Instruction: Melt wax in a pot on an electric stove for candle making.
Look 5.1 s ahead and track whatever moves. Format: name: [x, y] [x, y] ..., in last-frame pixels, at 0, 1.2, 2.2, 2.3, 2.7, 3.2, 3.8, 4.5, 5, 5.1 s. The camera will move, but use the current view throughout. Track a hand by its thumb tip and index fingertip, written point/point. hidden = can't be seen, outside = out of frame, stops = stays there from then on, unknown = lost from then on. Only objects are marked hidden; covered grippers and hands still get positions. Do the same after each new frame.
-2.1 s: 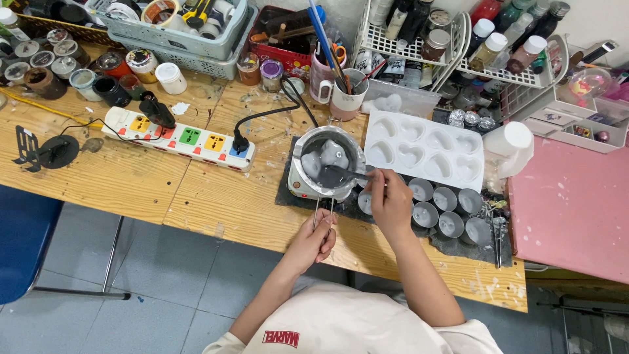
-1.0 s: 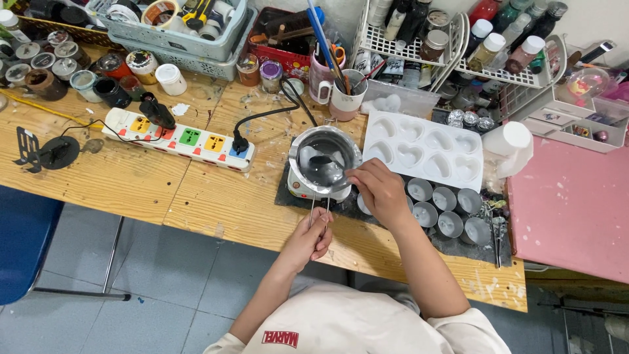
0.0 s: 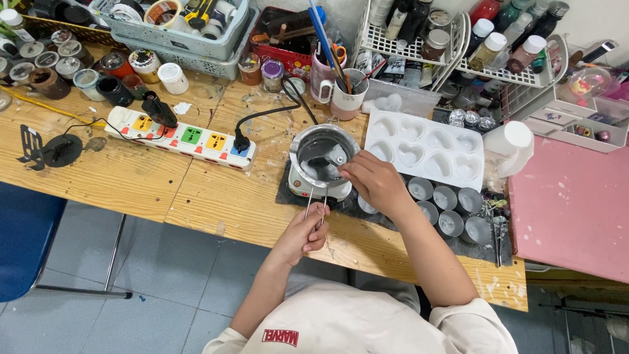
black spoon: [329, 165] [336, 166] [336, 168] [336, 169] [345, 164] [348, 159] [341, 161] [331, 171] [332, 166] [335, 164]
right hand: [341, 173]/[342, 169] [346, 166]/[351, 167] [347, 168]/[351, 168] [346, 167]/[353, 168] [364, 149]/[360, 159] [384, 142]/[370, 152] [359, 174]/[359, 170] [342, 193]/[342, 182] [355, 168]/[351, 169] [360, 163]/[355, 166]

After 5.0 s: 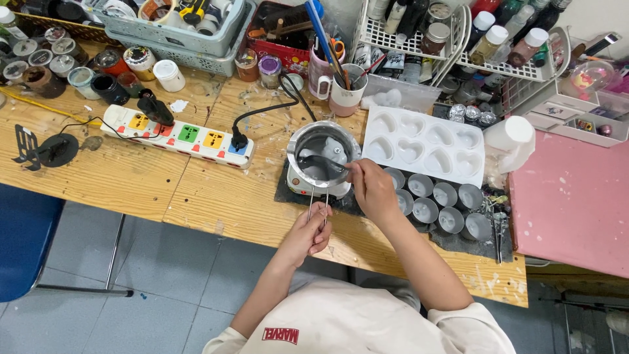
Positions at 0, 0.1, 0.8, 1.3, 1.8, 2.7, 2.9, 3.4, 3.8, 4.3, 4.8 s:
black spoon: [329, 163] [332, 162] [332, 174] [345, 158] [340, 165] [340, 158] [341, 157] [332, 163] [345, 165] [349, 160] [346, 168]
right hand: [353, 166]/[349, 166] [358, 160]/[353, 163] [344, 181]/[345, 176] [371, 157]/[364, 160] [349, 174]/[353, 170] [356, 154]/[354, 155] [357, 161]/[356, 160] [344, 171]/[344, 165] [367, 157]/[364, 162] [389, 146]/[375, 154] [365, 166]/[363, 169]

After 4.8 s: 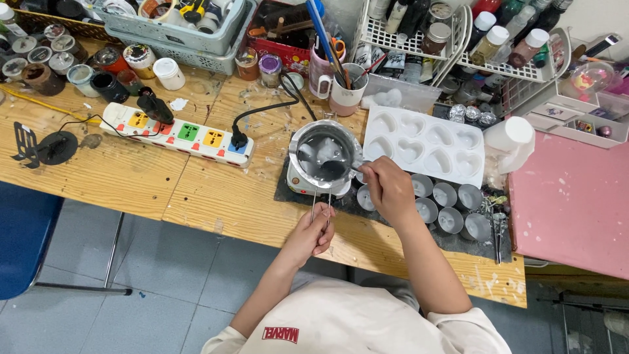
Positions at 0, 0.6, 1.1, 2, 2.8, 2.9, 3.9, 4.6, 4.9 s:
black spoon: [347, 168] [350, 158] [345, 166] [358, 148] [345, 170] [346, 169] [343, 170] [359, 153] [354, 153]
right hand: [366, 166]/[364, 169] [396, 147]/[381, 154] [367, 169]/[362, 170] [391, 163]/[383, 164] [365, 170]/[363, 172] [372, 164]/[366, 169] [366, 172]/[362, 173] [393, 156]/[381, 157] [373, 168]/[373, 166]

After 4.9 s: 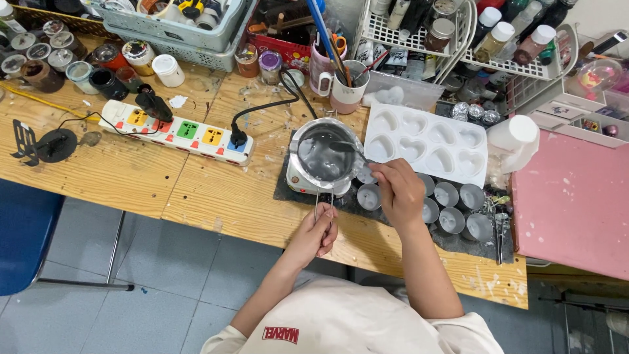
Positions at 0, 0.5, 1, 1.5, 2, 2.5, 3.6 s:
black spoon: [356, 152] [341, 166] [344, 158] [348, 156] [331, 158] [328, 154] [346, 147]
right hand: [375, 168]/[375, 165] [350, 182]/[353, 175] [358, 157]/[358, 158] [369, 139]/[365, 149] [347, 164]/[348, 162] [340, 166]/[342, 160] [355, 134]/[354, 137]

